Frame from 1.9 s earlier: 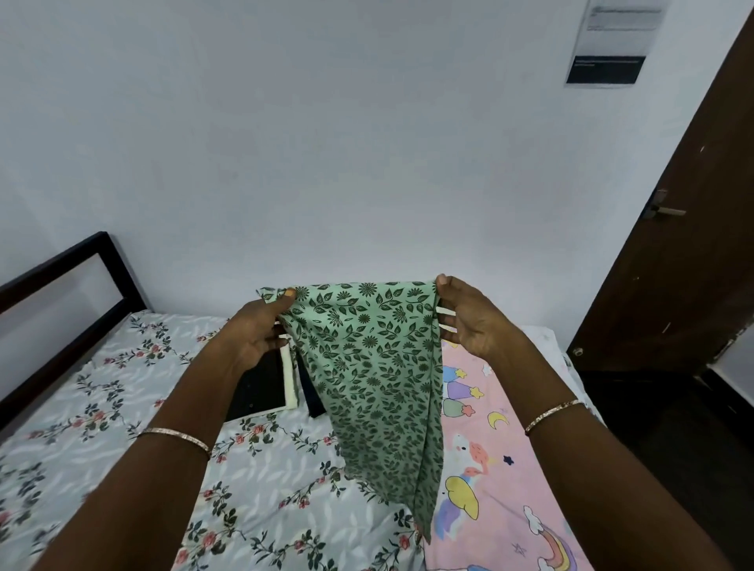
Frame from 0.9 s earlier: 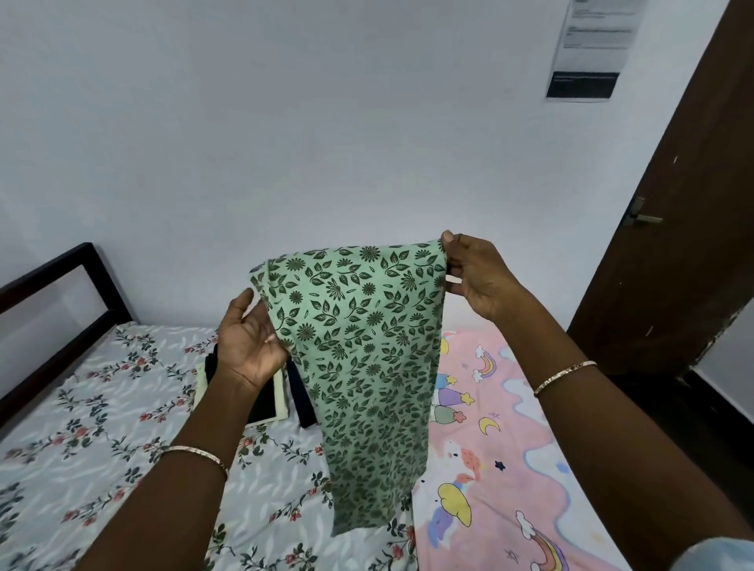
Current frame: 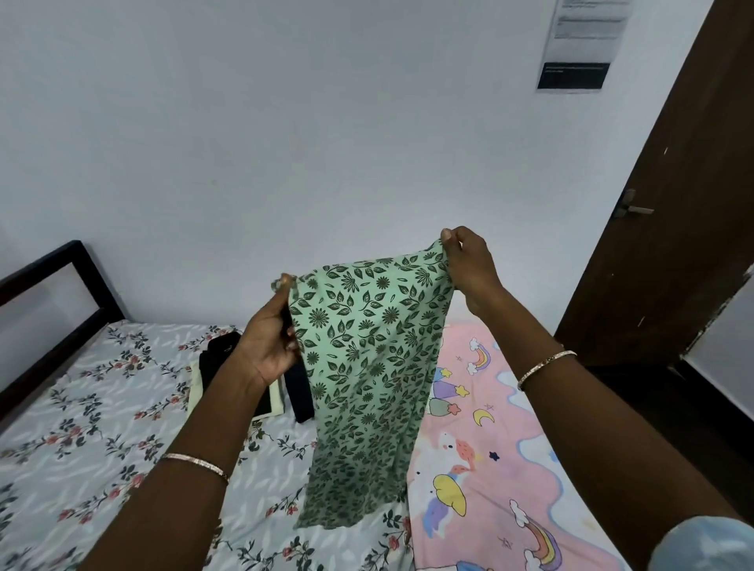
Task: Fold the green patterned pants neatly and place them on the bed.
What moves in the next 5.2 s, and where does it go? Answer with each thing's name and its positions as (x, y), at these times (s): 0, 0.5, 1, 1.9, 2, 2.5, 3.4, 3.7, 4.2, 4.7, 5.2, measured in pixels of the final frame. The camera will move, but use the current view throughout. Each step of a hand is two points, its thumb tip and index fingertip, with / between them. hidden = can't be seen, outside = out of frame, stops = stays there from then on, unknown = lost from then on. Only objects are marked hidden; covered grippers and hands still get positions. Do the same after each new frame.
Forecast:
green leaf-patterned pants: (368, 365) (372, 362) (381, 350) (365, 374) (364, 374) (351, 376) (330, 371) (322, 367) (315, 363) (353, 352) (360, 344)
left hand: (291, 276)/(320, 290) (296, 273)/(329, 287) (315, 340)/(319, 334) (293, 282)/(319, 308) (318, 277)/(329, 299) (317, 268)/(323, 284) (295, 256)/(315, 275) (293, 258)/(323, 278) (284, 246)/(314, 264) (272, 263)/(280, 267) (280, 281)/(293, 282)
right hand: (445, 230)/(445, 252) (439, 239)/(433, 258) (438, 240)/(429, 240) (439, 273)/(442, 274) (436, 275)/(438, 275) (417, 282)/(415, 270) (406, 306)/(383, 317) (372, 317)/(334, 353) (356, 302)/(328, 319) (383, 260)/(374, 263) (385, 282)/(379, 263)

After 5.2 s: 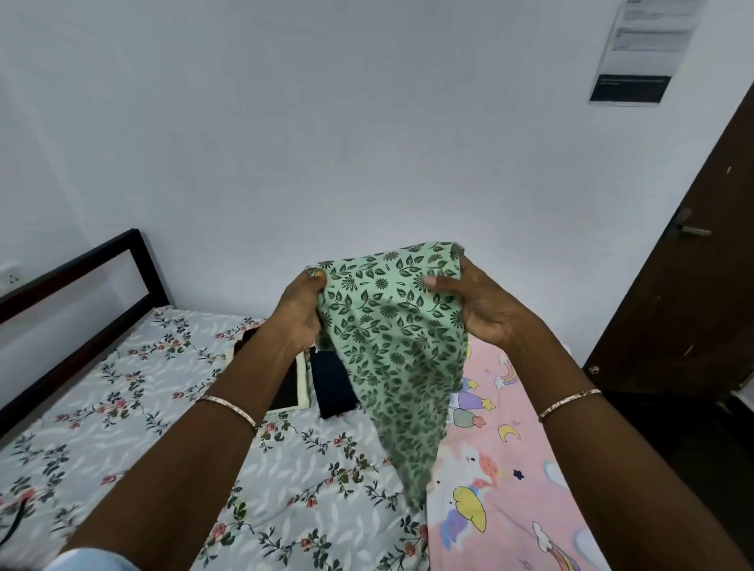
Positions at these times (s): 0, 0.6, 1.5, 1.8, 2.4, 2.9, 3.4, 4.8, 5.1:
green leaf-patterned pants: (397, 344) (378, 369) (395, 364) (401, 381) (422, 423) (460, 403) (456, 407) (452, 423) (449, 430)
left hand: (324, 278)/(336, 279) (341, 296)/(304, 254) (349, 294)/(342, 276) (363, 314)/(353, 299) (389, 361)/(377, 357) (439, 343)/(430, 345) (435, 348)/(436, 345) (439, 460)/(438, 462) (441, 471)/(434, 475)
right hand: (426, 286)/(421, 267) (419, 311)/(419, 287) (436, 313)/(440, 279) (454, 323)/(460, 309) (489, 384)/(497, 382) (494, 360)/(501, 360) (488, 360)/(488, 356) (495, 468)/(500, 471) (480, 491)/(495, 496)

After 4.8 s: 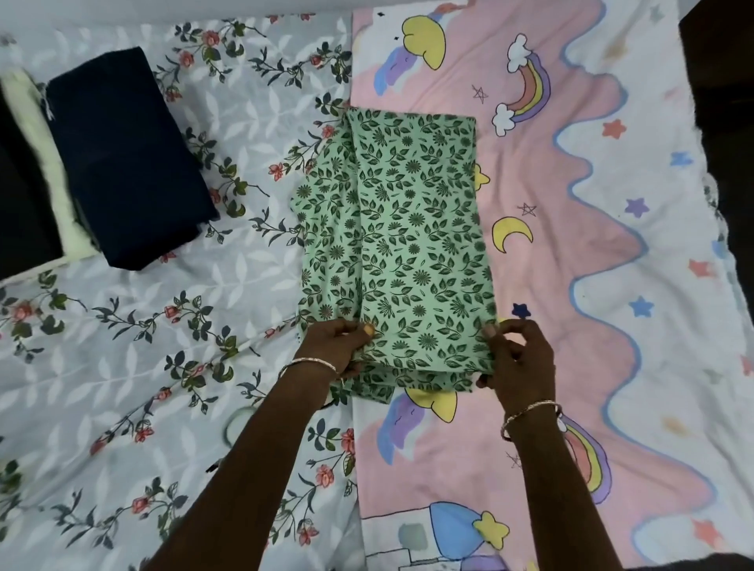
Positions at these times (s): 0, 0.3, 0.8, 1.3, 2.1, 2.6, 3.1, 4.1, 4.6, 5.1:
green leaf-patterned pants: (397, 250) (393, 259) (389, 263) (371, 266) (369, 255) (368, 246) (371, 242) (375, 246) (364, 245) (369, 274)
left hand: (370, 331)/(368, 335) (375, 345)/(364, 353) (386, 350)/(376, 352) (324, 299)/(323, 291) (347, 306)/(342, 282) (384, 328)/(363, 283) (357, 310)/(346, 276) (340, 308)/(323, 282) (329, 328)/(322, 328) (318, 310)/(294, 294)
right hand: (483, 331)/(494, 338) (450, 360)/(476, 359) (448, 357)/(449, 352) (398, 343)/(400, 321) (397, 294)/(398, 292) (393, 173)/(374, 162) (368, 91)/(358, 80) (423, 170)/(443, 145) (331, 410)/(356, 339) (412, 404)/(371, 368)

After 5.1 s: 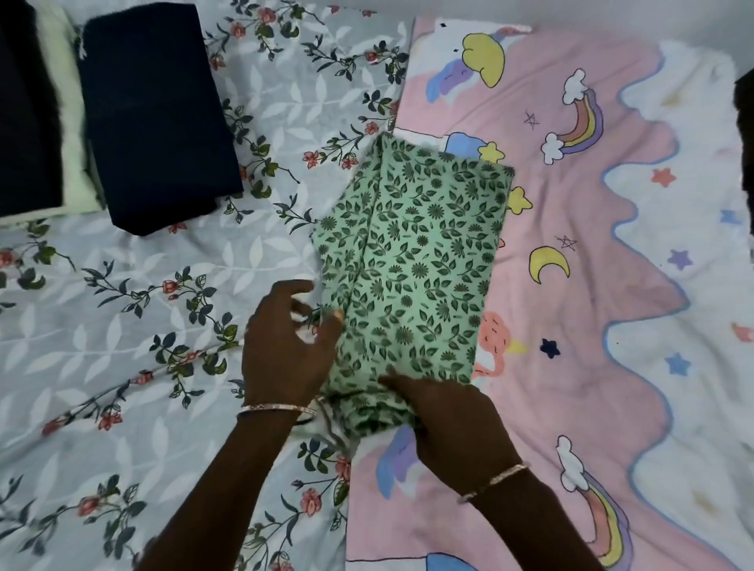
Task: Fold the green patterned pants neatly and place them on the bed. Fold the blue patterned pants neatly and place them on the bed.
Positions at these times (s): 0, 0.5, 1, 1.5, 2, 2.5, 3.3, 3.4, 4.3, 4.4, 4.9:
green leaf-patterned pants: (412, 277) (419, 256) (422, 243) (418, 236) (421, 207) (363, 171) stops
left hand: (343, 309)/(317, 287) (342, 201)/(382, 256) (347, 236)/(343, 246) (360, 246)/(320, 250) (370, 180)/(354, 180) (301, 182)/(279, 176) (212, 333)/(234, 328) (158, 380)/(179, 371) unknown
right hand: (428, 434)/(387, 384) (436, 247)/(440, 235) (438, 195)/(457, 166) (456, 244)/(494, 246) (457, 185)/(463, 163) (414, 148)/(422, 144) (321, 337)/(308, 346) (265, 371)/(250, 382) unknown

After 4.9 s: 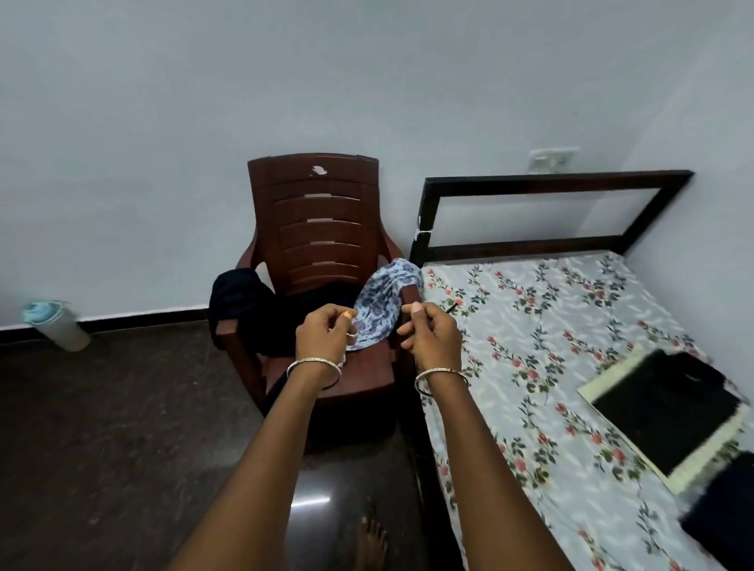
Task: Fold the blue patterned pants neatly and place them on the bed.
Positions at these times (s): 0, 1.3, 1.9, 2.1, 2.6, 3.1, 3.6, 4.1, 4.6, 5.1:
blue patterned pants: (379, 301) (375, 292) (396, 261) (397, 254) (438, 245) (485, 312) (490, 301) (503, 335) (614, 480) outside
left hand: (344, 310)/(355, 314) (376, 266)/(372, 267) (393, 257)/(386, 249) (389, 246)/(391, 243) (435, 238)/(429, 248) (494, 287)/(494, 296) (595, 234)/(617, 204) (601, 310)/(686, 276) (728, 350)/outside outside
right hand: (414, 300)/(400, 308) (394, 275)/(396, 261) (410, 223)/(414, 224) (424, 203)/(427, 202) (475, 177)/(469, 188) (544, 202)/(535, 218) (601, 240)/(603, 234) (630, 290)/(610, 310) outside unknown

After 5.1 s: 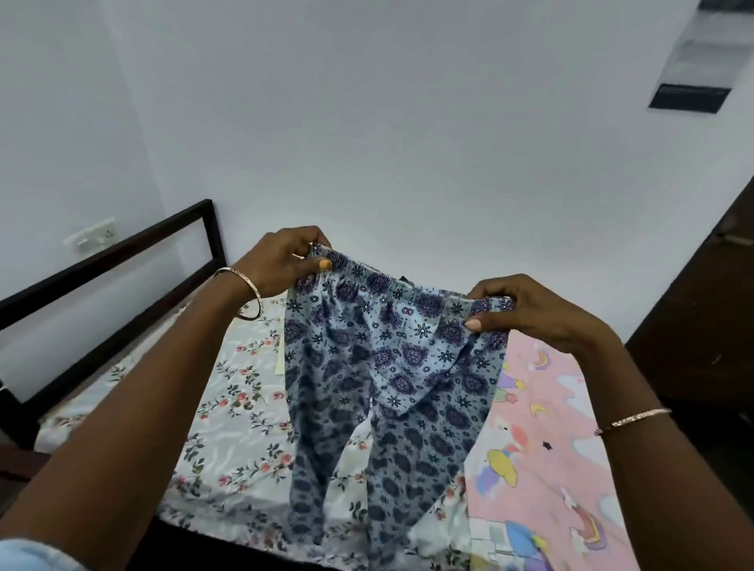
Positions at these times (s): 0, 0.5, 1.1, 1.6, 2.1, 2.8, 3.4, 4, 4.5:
blue patterned pants: (386, 379) (446, 382) (437, 335) (420, 331) (436, 320) (469, 266) (501, 213) (498, 225) (503, 239)
left hand: (328, 261)/(325, 256) (386, 273)/(371, 259) (395, 224)/(392, 240) (437, 229)/(435, 233) (464, 224)/(462, 224) (475, 154)/(480, 152) (481, 189)/(473, 190) (458, 228)/(462, 233) (454, 241)/(456, 241)
right hand: (469, 326)/(470, 317) (525, 293)/(551, 292) (502, 247)/(491, 248) (453, 218)/(457, 231) (473, 190)/(446, 219) (487, 145)/(484, 179) (502, 30)/(517, 63) (544, 27)/(567, 63) (537, 48)/(566, 79)

